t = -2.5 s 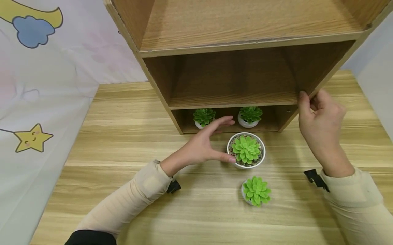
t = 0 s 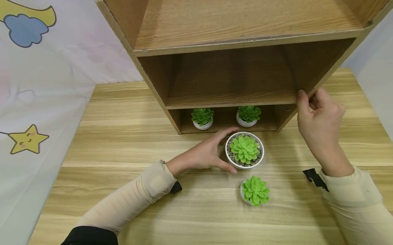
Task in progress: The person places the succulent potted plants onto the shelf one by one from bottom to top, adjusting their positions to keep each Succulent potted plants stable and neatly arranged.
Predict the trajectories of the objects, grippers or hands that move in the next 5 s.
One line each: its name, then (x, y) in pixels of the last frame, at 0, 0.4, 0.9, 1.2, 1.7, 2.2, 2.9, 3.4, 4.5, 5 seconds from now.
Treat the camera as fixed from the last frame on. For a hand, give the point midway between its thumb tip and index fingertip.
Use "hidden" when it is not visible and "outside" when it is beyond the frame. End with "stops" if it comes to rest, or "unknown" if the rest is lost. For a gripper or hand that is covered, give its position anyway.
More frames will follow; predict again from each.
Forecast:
succulent in large white pot: (244, 150) (244, 150) (244, 150) (245, 150) (245, 150) (245, 150) (244, 149) hidden (240, 148) (235, 150)

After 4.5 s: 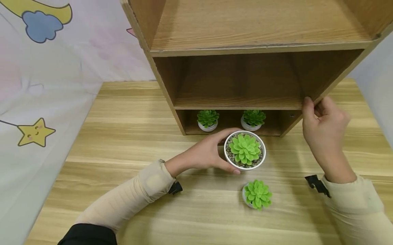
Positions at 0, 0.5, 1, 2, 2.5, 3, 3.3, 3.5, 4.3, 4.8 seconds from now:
succulent in large white pot: (245, 150) (240, 152) (238, 151) (235, 148) (234, 144) (234, 144) (232, 142) (228, 137) (223, 132) (223, 126)
left hand: (237, 151) (234, 152) (232, 153) (229, 150) (227, 146) (227, 145) (225, 144) (222, 139) (217, 134) (218, 128)

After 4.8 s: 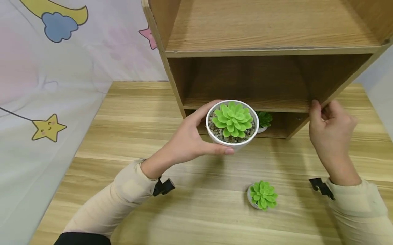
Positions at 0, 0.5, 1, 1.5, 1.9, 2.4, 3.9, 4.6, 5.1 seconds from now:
succulent in large white pot: (232, 125) (228, 120) (227, 113) (226, 108) (225, 107) (226, 101) (219, 86) (220, 82) (220, 80)
left hand: (227, 127) (224, 122) (222, 114) (222, 109) (221, 106) (222, 101) (214, 86) (216, 82) (216, 78)

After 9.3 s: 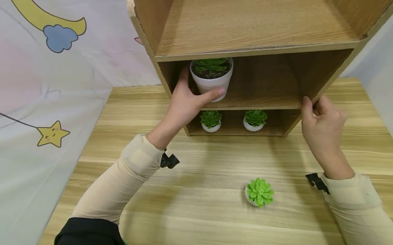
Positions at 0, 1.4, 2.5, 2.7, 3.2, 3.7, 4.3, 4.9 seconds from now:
left hand: (204, 75) (200, 87) (202, 95) (203, 97) (203, 99) (204, 104) (207, 111) (212, 117)

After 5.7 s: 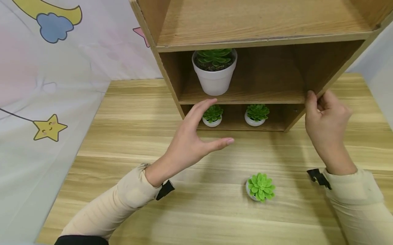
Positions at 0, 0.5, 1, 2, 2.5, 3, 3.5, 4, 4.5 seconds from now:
left hand: (220, 120) (226, 126) (228, 129) (236, 145) (239, 151) (240, 156) (242, 161) (243, 166) (247, 171)

